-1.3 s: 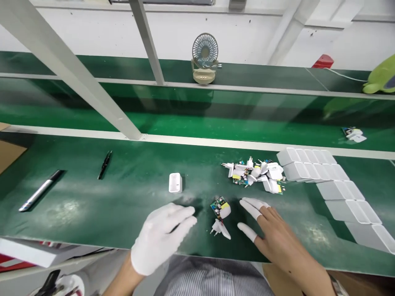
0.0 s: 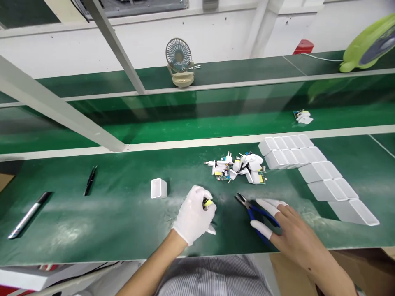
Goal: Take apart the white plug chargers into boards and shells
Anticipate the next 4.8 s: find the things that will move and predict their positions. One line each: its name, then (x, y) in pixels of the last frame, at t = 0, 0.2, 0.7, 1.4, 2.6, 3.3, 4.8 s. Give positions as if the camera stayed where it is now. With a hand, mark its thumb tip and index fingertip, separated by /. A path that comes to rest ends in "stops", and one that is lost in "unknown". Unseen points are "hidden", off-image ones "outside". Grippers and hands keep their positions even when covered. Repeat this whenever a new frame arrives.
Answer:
blue-handled pliers: (254, 214) (250, 210) (238, 218) (220, 230) (197, 236) (205, 245) (120, 178)
charger circuit board with white plug cap: (303, 117) (303, 117) (303, 117) (303, 117) (303, 117) (303, 117) (184, 130)
left hand: (209, 204)/(211, 201) (214, 207)/(212, 200) (224, 219)/(227, 218) (166, 232)/(175, 233) (188, 232)/(196, 241) (187, 242)/(199, 236) (118, 183)/(116, 175)
right hand: (256, 222)/(256, 203) (254, 222)/(255, 204) (248, 228)/(242, 215) (233, 242)/(222, 235) (208, 213)/(196, 209) (210, 219)/(196, 216) (181, 134)/(181, 126)

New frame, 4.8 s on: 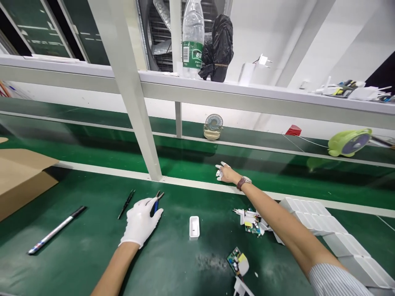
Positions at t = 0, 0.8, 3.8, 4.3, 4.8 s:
thin black pen: (127, 204) (130, 198) hidden (170, 221) (170, 221)
charger circuit board with white plug cap: (220, 173) (231, 189) hidden hidden hidden
left hand: (159, 208)/(157, 199) (141, 199)/(132, 196) unknown
right hand: (216, 175)/(215, 168) (241, 192)/(238, 183) unknown

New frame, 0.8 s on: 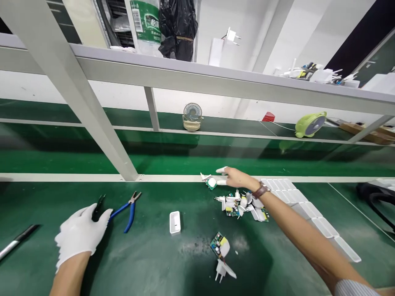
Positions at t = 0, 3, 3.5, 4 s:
thin black pen: (99, 207) hidden (150, 223) (150, 223)

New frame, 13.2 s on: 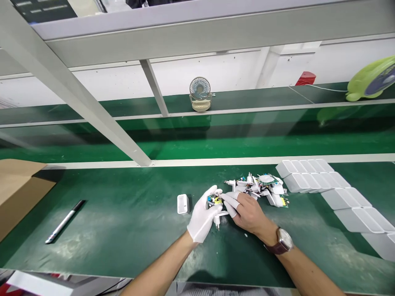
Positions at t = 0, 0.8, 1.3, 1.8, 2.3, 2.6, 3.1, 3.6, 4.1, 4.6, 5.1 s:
charger circuit board with white plug cap: (215, 203) (217, 204) (217, 205) (215, 205) (215, 209) (215, 211) (217, 207) (213, 204) (224, 208) (224, 201) (217, 208)
thin black pen: hidden hidden hidden hidden hidden hidden hidden hidden (248, 205) (169, 195) (118, 189)
left hand: (222, 205)/(216, 187) (223, 203)/(220, 190) (225, 206)/(221, 192) (223, 201)/(222, 196) (221, 206)/(223, 201) (220, 207)/(223, 202) (212, 196)/(219, 191) (196, 186)/(213, 183) (220, 195)/(218, 184) (221, 216)/(224, 213) (109, 195)/(109, 192)
right hand: (229, 205)/(221, 195) (231, 208)/(224, 206) (232, 207)/(223, 199) (234, 211)/(222, 204) (229, 214)/(219, 205) (228, 213)/(219, 208) (227, 207)/(221, 199) (235, 201)/(230, 192) (237, 200)/(232, 189) (230, 219)/(222, 210) (225, 213)/(227, 213)

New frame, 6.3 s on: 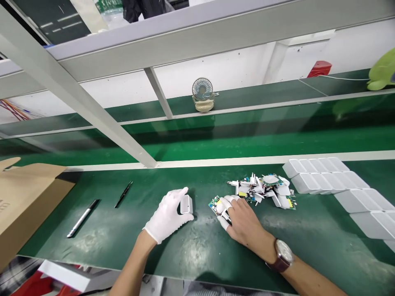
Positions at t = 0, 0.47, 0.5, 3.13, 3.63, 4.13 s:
white charger shell: (186, 205) (188, 202) (188, 201) hidden (344, 191) (344, 191)
white charger shell: hidden hidden hidden (380, 205) (352, 201) hidden
left hand: (189, 215)/(188, 190) (191, 209)/(187, 185) (191, 209)/(187, 185) outside (367, 212)/(381, 217) unknown
right hand: (221, 216)/(226, 213) (224, 216)/(221, 202) (224, 217)/(220, 200) unknown

